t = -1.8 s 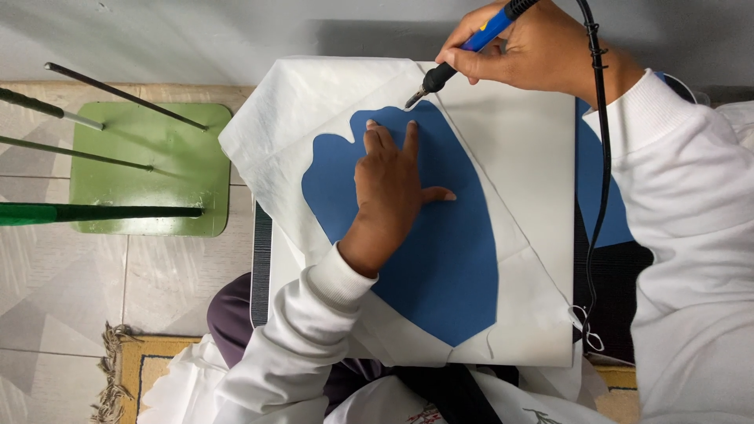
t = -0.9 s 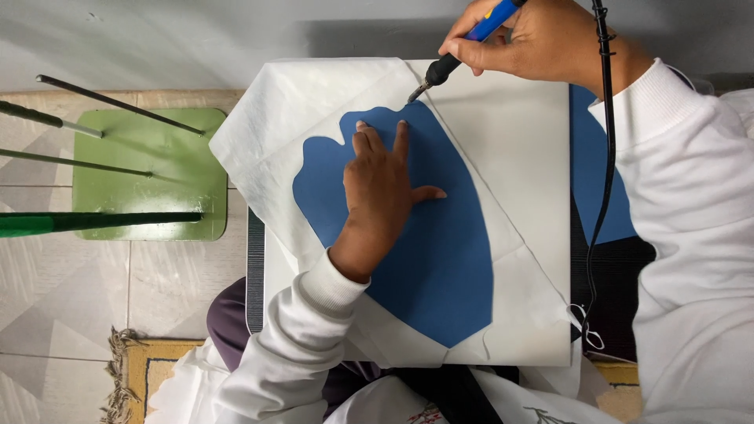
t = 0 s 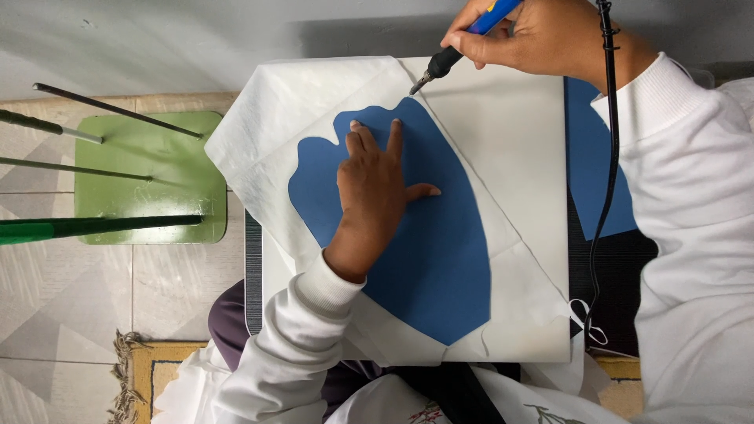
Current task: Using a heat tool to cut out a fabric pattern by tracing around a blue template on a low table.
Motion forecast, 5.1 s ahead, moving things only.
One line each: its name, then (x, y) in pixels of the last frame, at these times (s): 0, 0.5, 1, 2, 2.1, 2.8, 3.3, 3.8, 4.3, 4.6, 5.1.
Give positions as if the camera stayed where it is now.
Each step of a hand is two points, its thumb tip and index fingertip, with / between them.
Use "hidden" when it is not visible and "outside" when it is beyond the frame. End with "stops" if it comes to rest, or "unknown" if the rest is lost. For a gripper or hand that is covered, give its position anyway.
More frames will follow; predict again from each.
blue and black soldering iron: (474, 31) (471, 60) (474, 88) (493, 113) (499, 118) (632, 130) (565, 119) (324, 123) (289, 127) (279, 133) (270, 136)
left hand: (438, 194)/(396, 121) (439, 191)/(396, 120) (437, 191)/(396, 119) (436, 189)/(395, 119) (436, 189)/(395, 120) (436, 190)/(375, 146) (379, 220)/(321, 176) (386, 225)/(338, 182) (385, 225)/(336, 183) (388, 221)/(335, 179) (357, 199)/(338, 175)
right hand: (453, 41)/(450, 45) (440, 77)/(439, 67) (445, 101)/(442, 89) (467, 123)/(463, 113) (470, 127)/(465, 118) (597, 120)/(588, 116) (524, 107)/(511, 102) (290, 131)/(293, 125) (264, 137)/(271, 136) (255, 146)/(263, 144) (247, 148)/(259, 143)

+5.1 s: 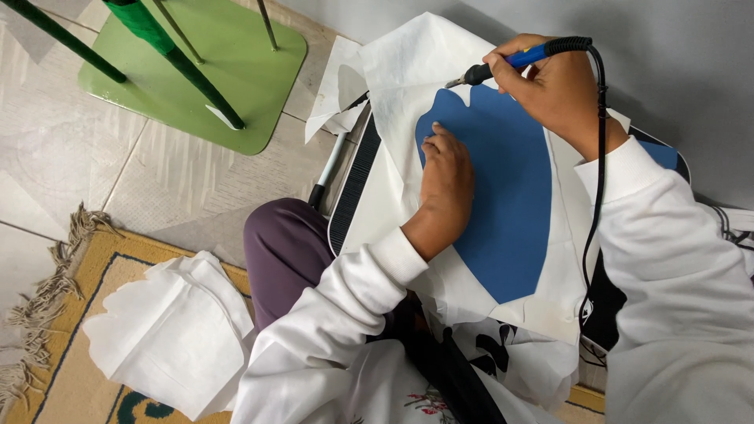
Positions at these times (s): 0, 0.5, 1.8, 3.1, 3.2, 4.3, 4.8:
blue and black soldering iron: (516, 60) (496, 71) (478, 90) (465, 112) (466, 112) (469, 131) (491, 125)
left hand: (457, 161)/(447, 135) (456, 159)/(447, 133) (460, 159)/(451, 132) (461, 158)/(450, 130) (463, 160)/(451, 133) (463, 176)/(452, 142) (463, 164)/(456, 144)
right hand: (489, 60)/(489, 63) (474, 66)/(473, 77) (452, 90)/(458, 94) (442, 111)/(443, 116) (442, 114)/(445, 118) (443, 132)/(442, 133) (462, 125)/(460, 123)

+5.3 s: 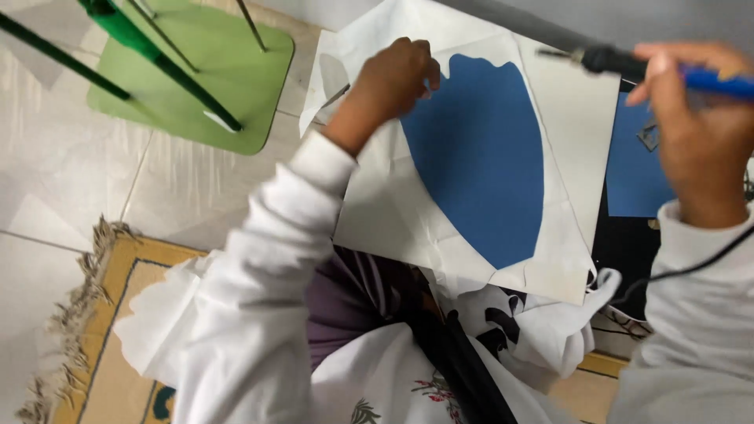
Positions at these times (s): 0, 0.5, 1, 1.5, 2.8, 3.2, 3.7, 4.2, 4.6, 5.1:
blue and black soldering iron: (672, 74) (564, 154) (470, 148) (450, 141) (443, 151) (445, 154) (447, 163) (451, 165) (452, 167) (461, 184)
left hand: (415, 90)/(431, 91) (413, 118)/(430, 111) (413, 119)/(426, 110) (412, 116)/(425, 110) (420, 115)/(427, 111) (419, 118)/(429, 110) unknown
right hand: (661, 54)/(644, 58) (541, 138)/(533, 131) (450, 135)/(445, 129) (432, 129)/(427, 125) (422, 135)/(420, 132) (425, 141)/(422, 137) (426, 152)/(422, 146) (431, 151)/(427, 145) (432, 154)/(430, 147) (440, 170)/(439, 164)

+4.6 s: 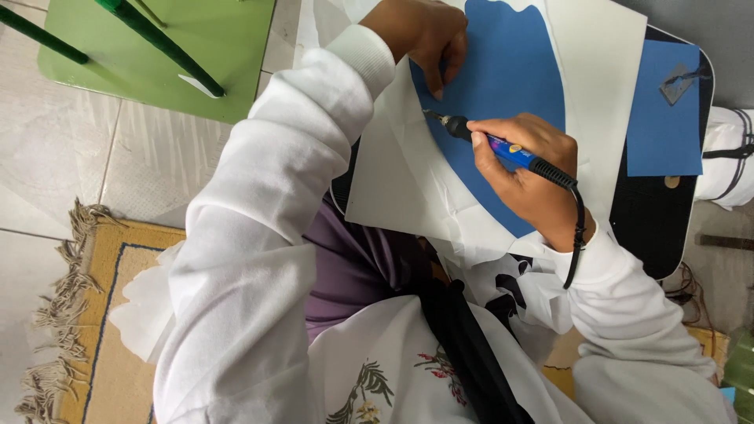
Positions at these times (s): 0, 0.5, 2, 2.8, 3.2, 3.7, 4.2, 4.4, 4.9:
blue and black soldering iron: (500, 147) (510, 167) (528, 204) (537, 216) (546, 228) (553, 237) (561, 245) stops
left hand: (437, 96)/(444, 85) (436, 97)/(443, 81) (446, 119)/(443, 98) (446, 118)/(444, 95) (442, 116)/(444, 94) (445, 115)/(447, 92) (448, 120)/(452, 105) (447, 121)/(453, 112) (457, 146)/(455, 111)
right hand: (476, 132)/(472, 125) (486, 152)/(484, 144) (504, 188)/(505, 182) (514, 203)/(515, 194) (523, 215)/(522, 206) (530, 224)/(531, 215) (538, 231)/(538, 223) stops

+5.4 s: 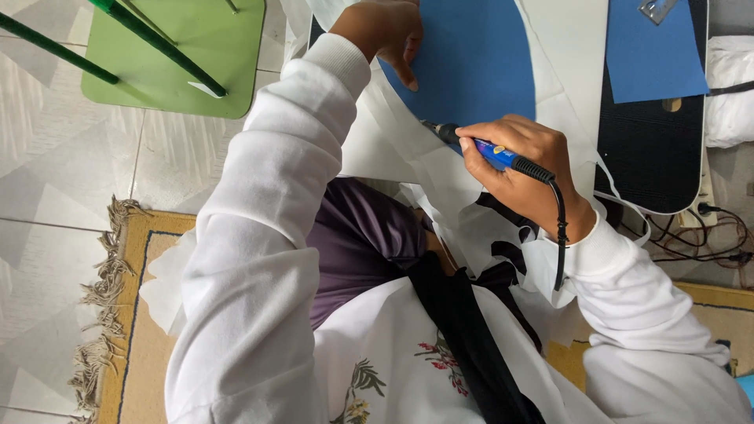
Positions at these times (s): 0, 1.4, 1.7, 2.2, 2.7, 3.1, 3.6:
blue and black soldering iron: (488, 150) (507, 165) (512, 167) (518, 169) (520, 167) (520, 167) (528, 173)
left hand: (414, 88)/(407, 64) (413, 90)/(405, 62) (415, 89)/(407, 62) (411, 88)/(414, 73) (435, 100)/(414, 73) stops
right hand: (463, 140)/(462, 134) (483, 155)/(482, 149) (486, 157)/(487, 151) (492, 159)/(490, 153) (493, 158)/(490, 152) (494, 159)/(492, 151) (501, 163)/(501, 158)

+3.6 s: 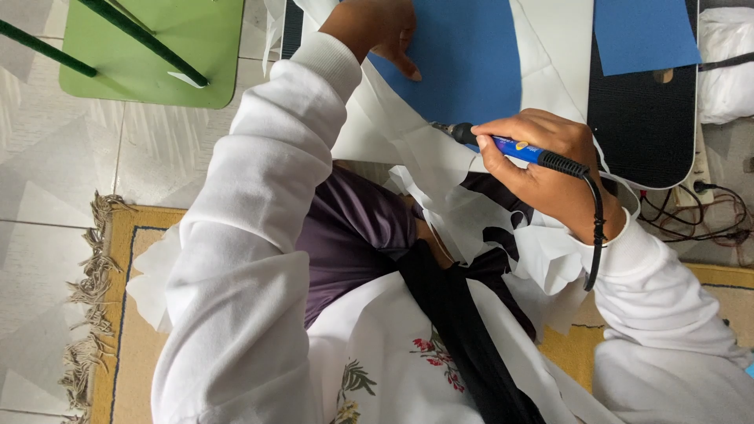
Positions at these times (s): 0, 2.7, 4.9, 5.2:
blue and black soldering iron: (508, 146) (570, 162) (677, 126) outside
right hand: (480, 136)/(479, 131) (538, 151)/(530, 149) (651, 111)/(634, 115) outside

